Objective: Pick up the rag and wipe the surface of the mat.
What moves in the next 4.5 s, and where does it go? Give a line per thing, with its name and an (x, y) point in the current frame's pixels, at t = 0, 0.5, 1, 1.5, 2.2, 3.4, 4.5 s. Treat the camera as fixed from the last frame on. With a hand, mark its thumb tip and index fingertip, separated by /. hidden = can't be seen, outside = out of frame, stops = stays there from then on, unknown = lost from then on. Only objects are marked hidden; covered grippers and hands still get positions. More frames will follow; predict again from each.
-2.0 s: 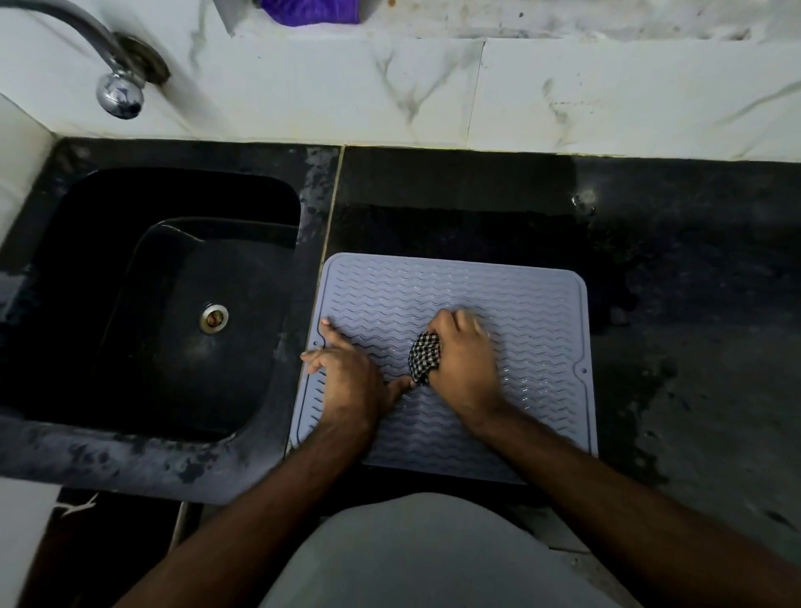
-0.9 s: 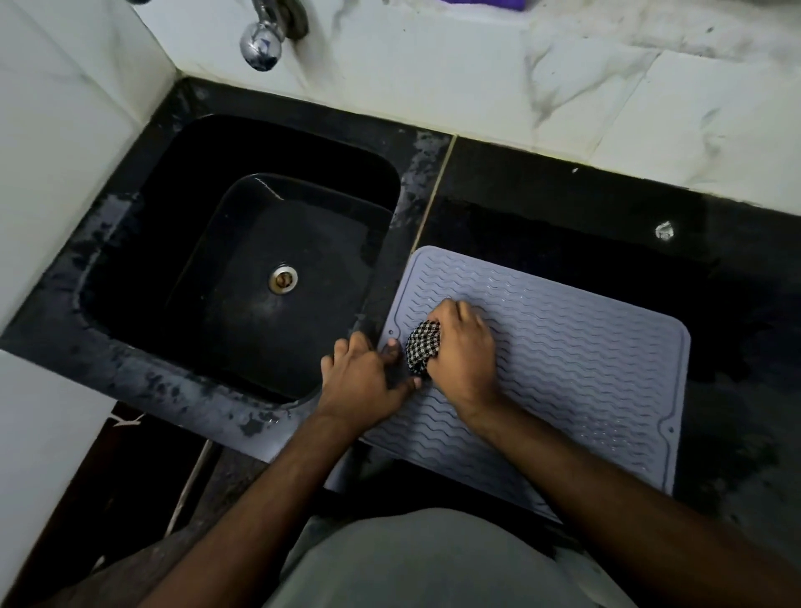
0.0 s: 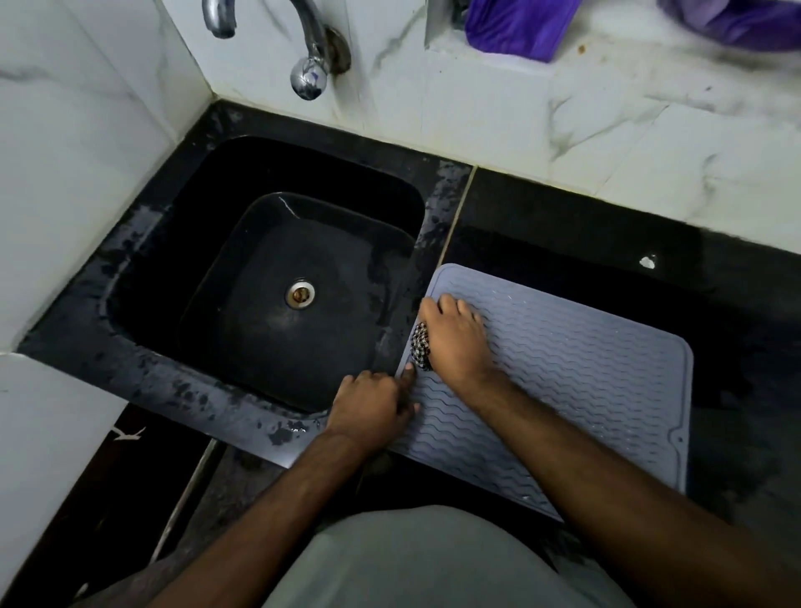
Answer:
black-and-white checkered rag: (424, 345) (487, 386) (471, 401) (502, 379) (451, 362) (451, 366) (502, 372)
left hand: (418, 398)/(413, 355) (483, 388)/(461, 327) (457, 364)/(466, 376) (428, 367)/(417, 339) (438, 405)/(433, 315) (437, 403)/(431, 320) (433, 399)/(426, 325)
right hand: (439, 334)/(425, 311) (476, 376)/(493, 345) (464, 386)/(476, 370) (508, 349)/(508, 344) (436, 346)/(439, 334) (434, 344)/(434, 332) (512, 378)/(513, 372)

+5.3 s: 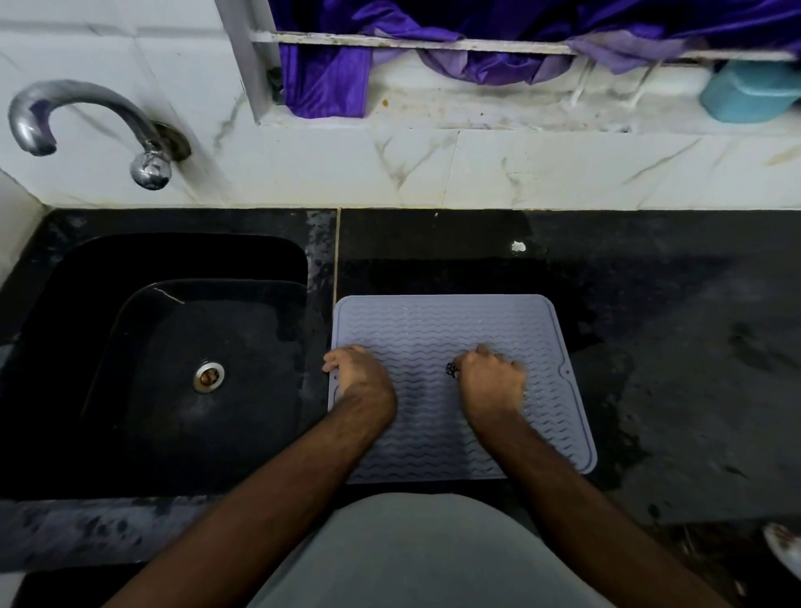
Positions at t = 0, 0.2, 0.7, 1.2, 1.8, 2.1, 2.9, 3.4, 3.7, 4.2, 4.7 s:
black-and-white checkered rag: (458, 371) (463, 370) (482, 371) (508, 372) (535, 372) (547, 373) (567, 389) (516, 402) (463, 419) (417, 432) (411, 415)
left hand: (354, 387)/(345, 365) (351, 389)/(344, 372) (343, 394)/(341, 366) (348, 402)/(340, 362) (356, 382)/(339, 366) (356, 378)/(344, 367) (358, 380)/(348, 367) (364, 421)/(342, 362) (430, 395)/(412, 362) (413, 389)/(410, 410) (388, 375)/(400, 392)
right hand: (475, 370)/(466, 366) (481, 373)/(469, 365) (498, 368)/(488, 363) (526, 370)/(513, 361) (555, 366)/(548, 365) (563, 364)/(560, 366) (571, 368)/(561, 363) (499, 374)/(500, 367) (439, 385)/(435, 377) (411, 446)/(417, 421) (396, 402)/(416, 381)

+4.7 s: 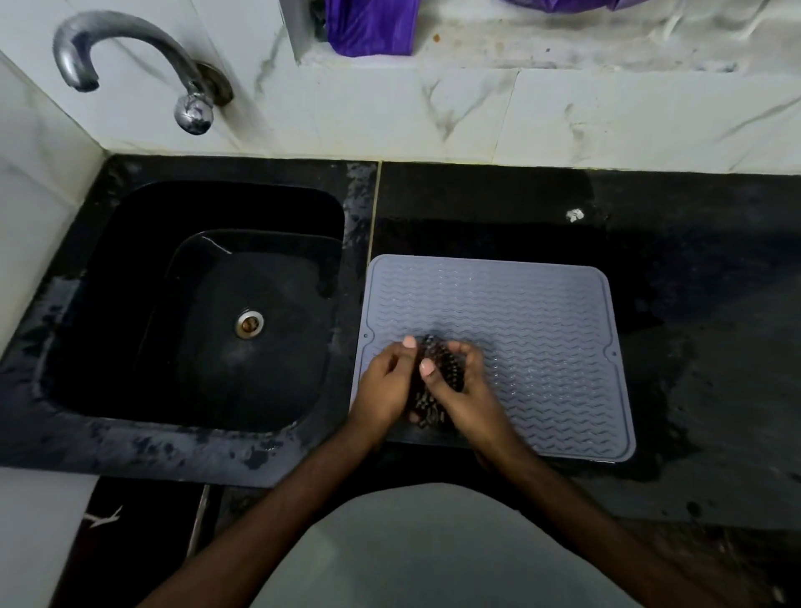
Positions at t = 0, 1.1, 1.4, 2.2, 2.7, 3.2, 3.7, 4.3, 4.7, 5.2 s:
black-and-white checkered rag: (436, 380) (426, 336) (474, 334) (431, 321) (396, 323) (396, 320) (403, 316) (412, 319) (455, 321) (410, 315)
left hand: (415, 338)/(426, 356) (399, 340)/(378, 277) (407, 372)/(384, 294) (410, 374)/(379, 285) (409, 373)/(367, 276) (407, 373)/(378, 286) (405, 374)/(378, 283) (408, 375)/(376, 273) stops
right hand: (421, 366)/(444, 347) (405, 344)/(406, 333) (463, 353)/(455, 334) (420, 331)/(425, 296) (393, 326)/(385, 313) (400, 325)/(388, 311) (400, 335)/(383, 313) (419, 328)/(403, 303) (468, 329)/(457, 310) (409, 340)/(384, 313)

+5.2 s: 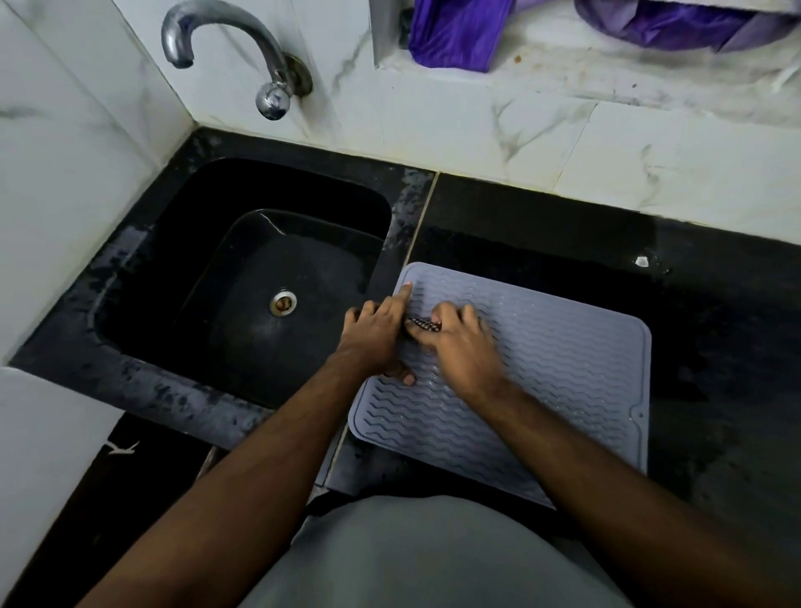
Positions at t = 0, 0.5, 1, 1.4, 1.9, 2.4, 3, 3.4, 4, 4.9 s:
black-and-white checkered rag: (432, 328) (488, 349) (517, 364) (566, 376) (628, 403) (632, 459) (588, 425) (543, 411) (480, 354) (531, 380)
left hand: (413, 385)/(403, 282) (414, 382)/(411, 294) (514, 403)/(494, 319) (507, 403)/(489, 317) (505, 403)/(489, 318) (506, 403)/(490, 320) (502, 404)/(491, 326) (445, 396)/(431, 319) (436, 372)/(425, 322) (439, 372)/(426, 324)
right hand: (426, 353)/(407, 321) (486, 364)/(474, 341) (521, 375)/(505, 345) (578, 379)/(556, 356) (648, 403)/(624, 380) (635, 432)/(642, 406) (597, 422)/(613, 394) (547, 411)/(562, 377) (474, 366)/(460, 333) (512, 376)/(507, 359)

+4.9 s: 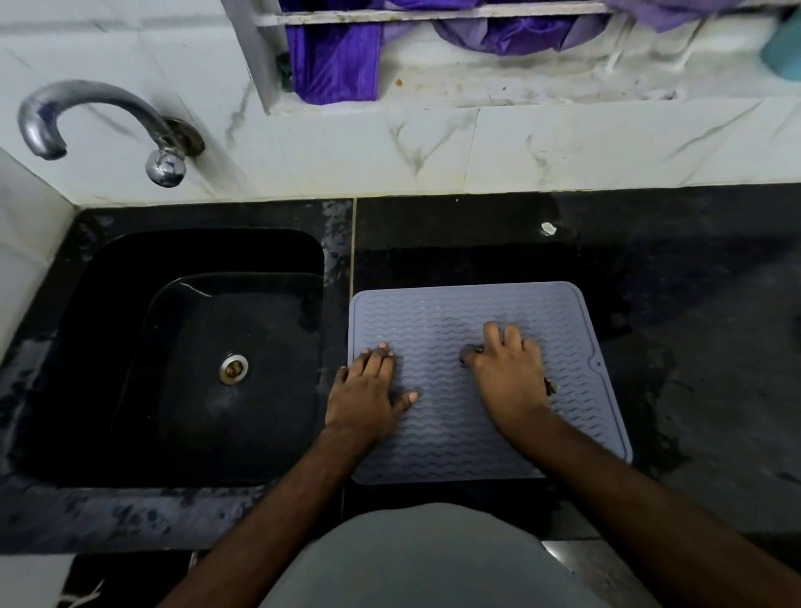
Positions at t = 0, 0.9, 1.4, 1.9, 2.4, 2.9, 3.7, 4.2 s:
black-and-white checkered rag: (499, 367) (450, 357) (460, 354) (491, 353) (559, 357) (588, 412) (564, 385) (546, 372)
left hand: (416, 388)/(389, 345) (418, 388)/(390, 347) (418, 387)/(389, 348) (439, 381)/(392, 344) (491, 392)/(438, 346) (511, 434)/(481, 357) (512, 438)/(476, 357) (511, 438)/(474, 356)
right hand: (482, 369)/(472, 355) (453, 368)/(447, 351) (461, 355)/(452, 350) (491, 357)/(479, 348) (561, 357)/(548, 349) (592, 381)/(597, 362) (553, 360)/(571, 346) (571, 387)/(555, 360)

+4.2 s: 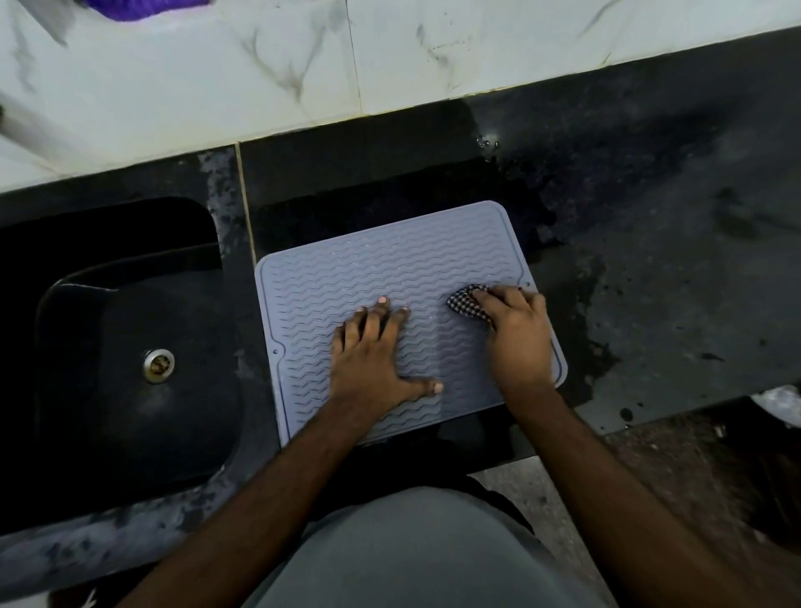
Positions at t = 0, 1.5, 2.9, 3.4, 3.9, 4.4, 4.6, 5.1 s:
black-and-white checkered rag: (476, 306) (413, 327) (325, 400) (324, 392) (350, 399) (326, 387) (326, 382) (325, 375)
left hand: (446, 382)/(400, 305) (365, 417)/(304, 328) (341, 434)/(277, 347) (346, 421)/(302, 350) (347, 408)/(334, 378) (296, 390)/(270, 384) (287, 407)/(255, 385) (297, 413)/(272, 425)
right hand: (501, 316)/(483, 291) (409, 341)/(417, 308) (334, 404)/(298, 404) (328, 398)/(305, 374) (329, 369)/(327, 359) (309, 360)/(298, 328) (304, 409)/(286, 367) (316, 428)/(295, 369)

